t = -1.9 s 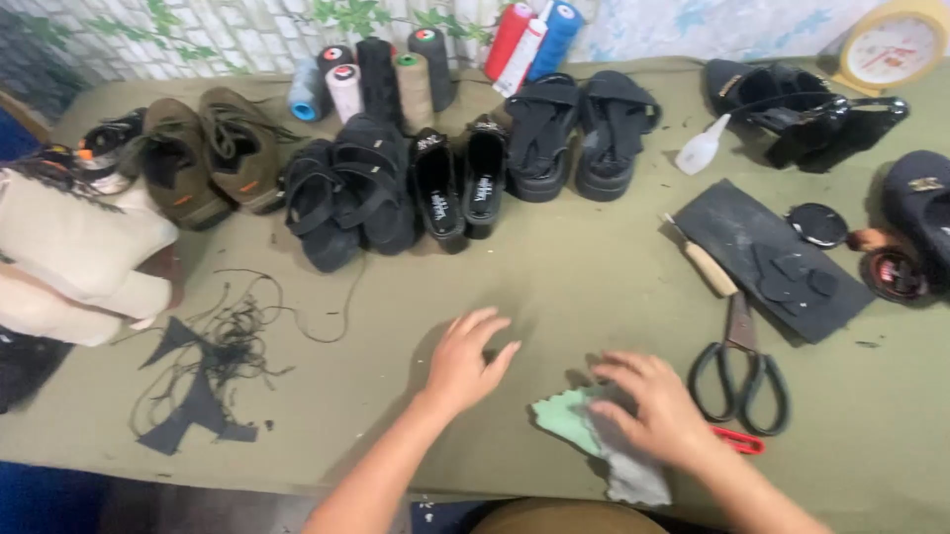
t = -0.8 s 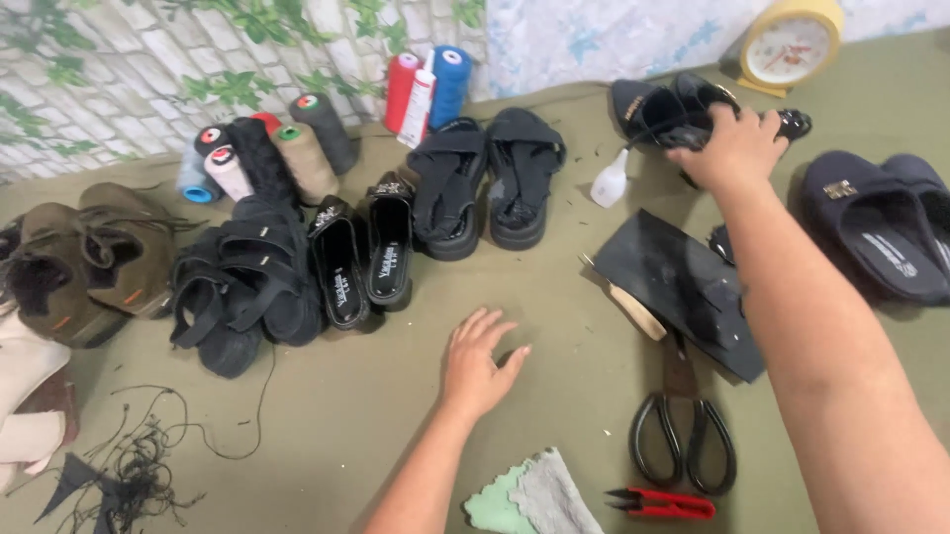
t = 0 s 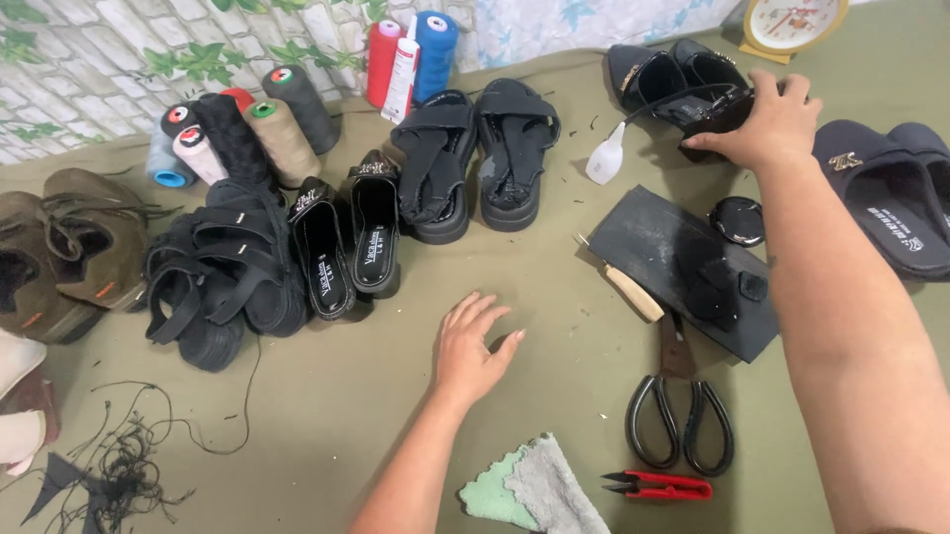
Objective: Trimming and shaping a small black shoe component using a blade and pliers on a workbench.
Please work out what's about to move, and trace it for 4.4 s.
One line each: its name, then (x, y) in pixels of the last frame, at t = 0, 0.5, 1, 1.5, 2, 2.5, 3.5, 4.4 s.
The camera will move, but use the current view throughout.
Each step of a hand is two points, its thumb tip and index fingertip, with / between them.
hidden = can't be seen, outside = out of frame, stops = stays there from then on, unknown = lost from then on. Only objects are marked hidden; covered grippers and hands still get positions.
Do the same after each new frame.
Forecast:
black pointed rubber sole piece: (712, 297) (712, 297) (709, 283) (712, 270) (529, 336) (492, 356) (476, 367) (475, 364)
glossy black high-heeled shoe: (723, 83) (748, 91) (749, 124) stops
left hand: (518, 334)/(510, 311) (517, 332)/(509, 311) (518, 335)/(506, 313) (521, 340)/(508, 318) (527, 332)/(535, 334) (478, 339)/(479, 340) (455, 339)/(471, 349) (450, 337)/(472, 354)
right hand: (689, 138)/(755, 74) (734, 138)/(772, 80) (685, 311)/(728, 261) (697, 296)/(733, 252) (545, 370)/(532, 352) (542, 349)/(533, 337) (487, 352)/(484, 342) (480, 357)/(478, 350)

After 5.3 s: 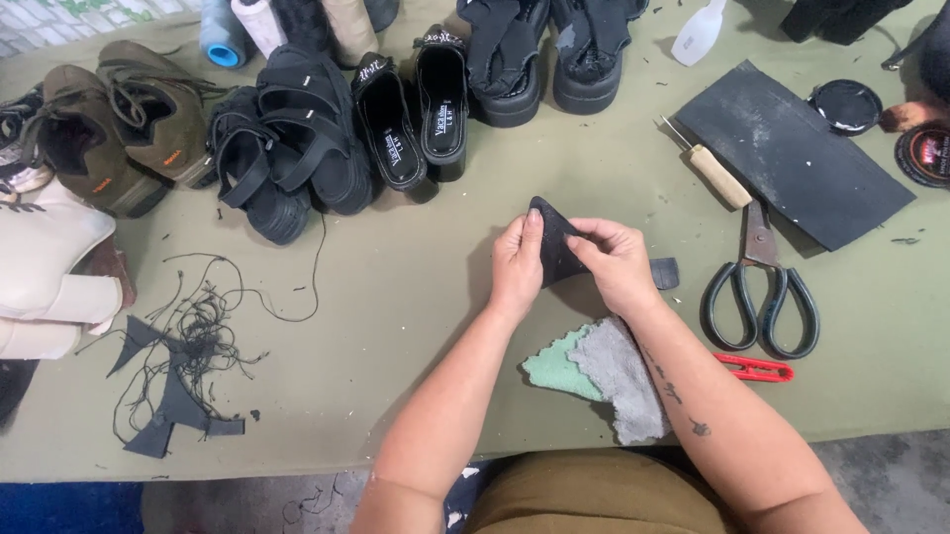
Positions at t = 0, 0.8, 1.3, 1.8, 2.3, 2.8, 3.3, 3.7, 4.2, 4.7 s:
left hand: (531, 215)/(552, 237) (517, 218)/(542, 230) (532, 215)/(545, 242) (528, 215)/(541, 245) (538, 214)/(552, 245) (549, 222)/(561, 246) (539, 218)/(550, 245) (532, 214)/(546, 245) (522, 215)/(540, 236) (525, 213)/(544, 220)
right hand: (564, 235)/(561, 223) (571, 231)/(588, 218) (569, 238)/(568, 234) (573, 237)/(570, 237) (575, 237)/(574, 233) (580, 236)/(578, 236) (579, 237)/(574, 236) (577, 239)/(571, 240) (579, 236)/(576, 236) (563, 241)/(567, 234)

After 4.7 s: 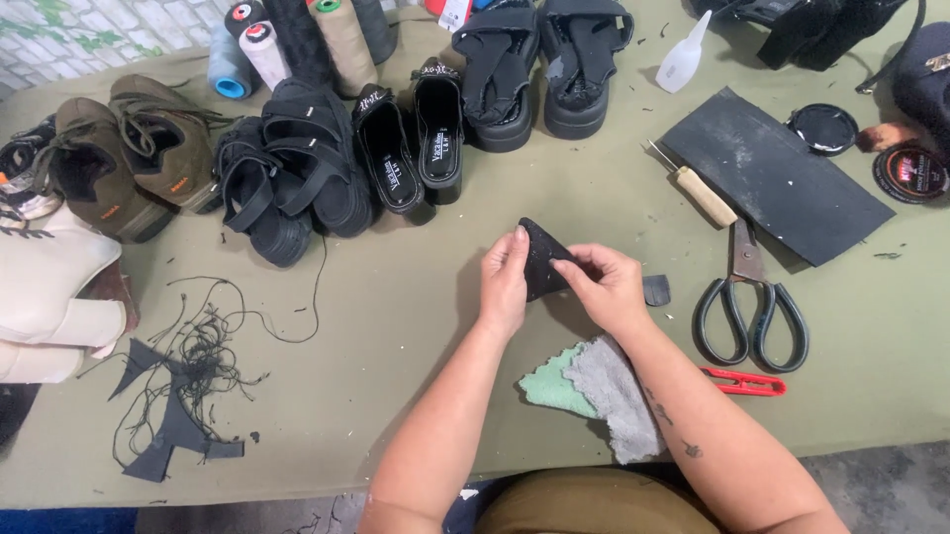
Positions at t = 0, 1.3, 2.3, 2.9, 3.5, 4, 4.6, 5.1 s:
black pointed rubber sole piece: (542, 260) (554, 241) (556, 253) (554, 250) (547, 246) stops
left hand: (518, 235)/(537, 241) (525, 233)/(541, 258) (531, 239)/(546, 244) (529, 234)/(547, 240) (561, 243)/(552, 237) (548, 240)/(543, 249) stops
right hand: (555, 261)/(559, 255) (562, 258)/(562, 246) (585, 245)/(575, 269) (581, 247)/(574, 270) (566, 255)/(561, 268) stops

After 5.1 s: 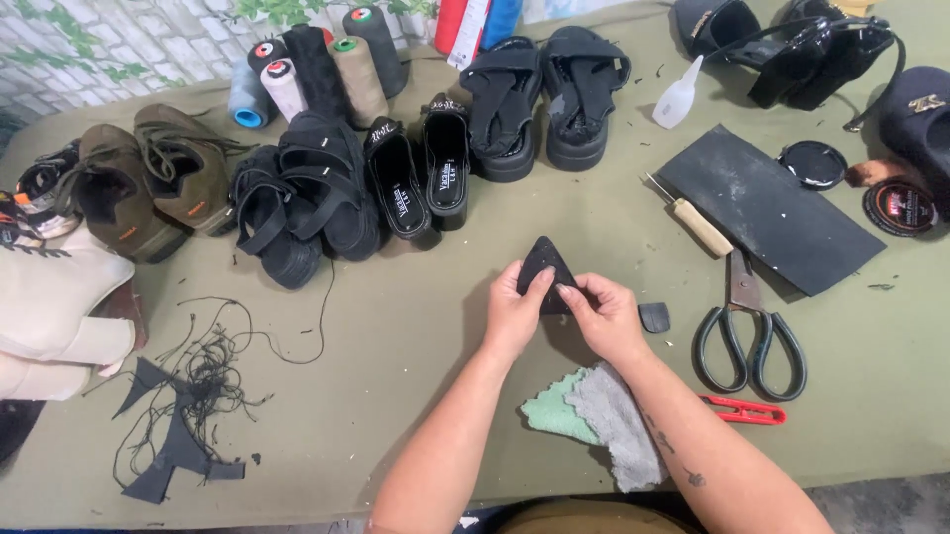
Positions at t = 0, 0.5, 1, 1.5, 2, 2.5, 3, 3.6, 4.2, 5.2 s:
black pointed rubber sole piece: (545, 274) (548, 281) (552, 287) (561, 289) stops
left hand: (547, 268)/(548, 274) (544, 271)/(548, 277) (550, 271)/(549, 283) (539, 266)/(555, 278) (545, 268)/(561, 286) (548, 267)/(562, 289) (545, 270)/(561, 283) (547, 267)/(557, 269) stops
right hand: (565, 286)/(561, 294) (565, 287)/(564, 298) (582, 277)/(576, 297) (566, 284)/(574, 302) (565, 287)/(577, 302) (575, 279)/(579, 300) (582, 273)/(581, 298) (574, 278)/(573, 292) (570, 279)/(571, 290) (567, 285)/(567, 294)

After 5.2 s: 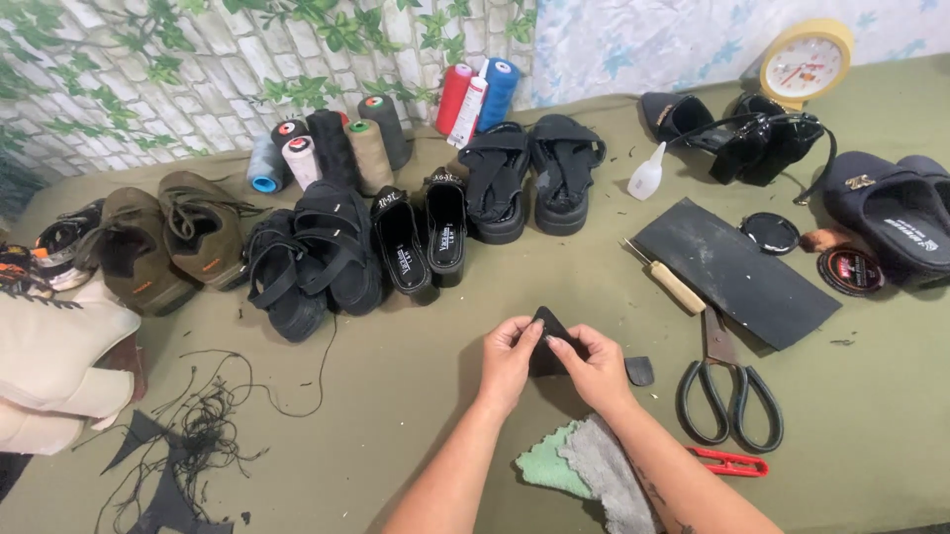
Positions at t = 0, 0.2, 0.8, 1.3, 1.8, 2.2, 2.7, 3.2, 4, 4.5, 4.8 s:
left hand: (537, 322)/(542, 324) (538, 323)/(542, 325) (554, 332)/(549, 340) (522, 322)/(537, 334) (522, 322)/(538, 335) (523, 320)/(540, 333) (536, 326)/(544, 334) (536, 323)/(542, 340) (512, 322)/(535, 331) (515, 323)/(538, 334) (542, 328)/(549, 340)
right hand: (554, 339)/(554, 348) (549, 342)/(553, 348) (575, 332)/(559, 347) (555, 339)/(550, 346) (555, 341)/(551, 353) (556, 340)/(552, 353) (565, 334)/(560, 351) (564, 335)/(554, 334) (570, 335)/(556, 337) (578, 335)/(560, 347) (557, 340)/(554, 343)

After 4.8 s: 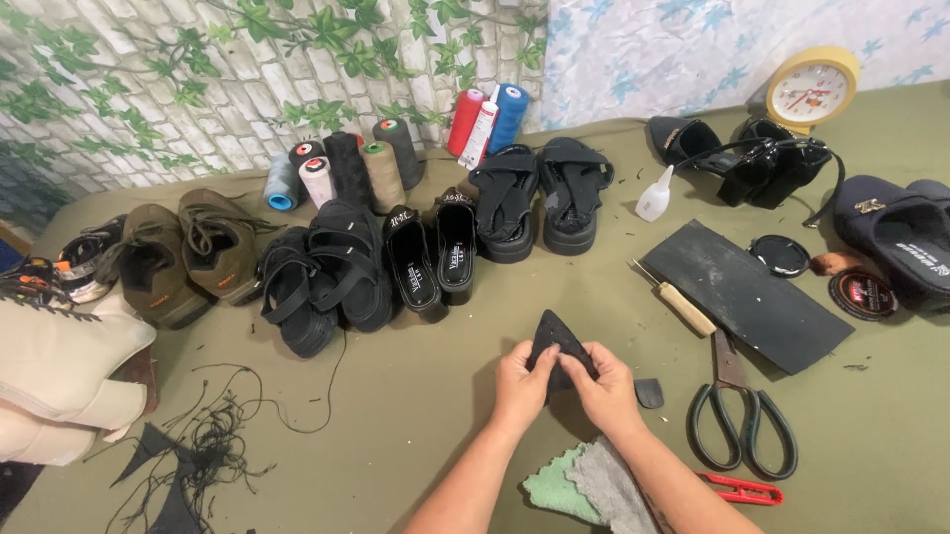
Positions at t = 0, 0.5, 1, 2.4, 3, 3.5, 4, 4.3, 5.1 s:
left hand: (551, 346)/(557, 358) (528, 341)/(525, 321) (556, 345)/(543, 326) (517, 332)/(514, 317) (502, 329)/(495, 309) (528, 342)/(520, 314) (546, 341)/(536, 332) (546, 344)/(540, 343) (516, 331)/(517, 323)
right hand: (566, 358)/(563, 361) (582, 350)/(570, 358) (571, 354)/(574, 348) (580, 354)/(574, 350) (581, 352)/(575, 348) (575, 353)/(571, 349) (573, 356)/(569, 352) (576, 354)/(571, 351) (579, 349)/(576, 346)

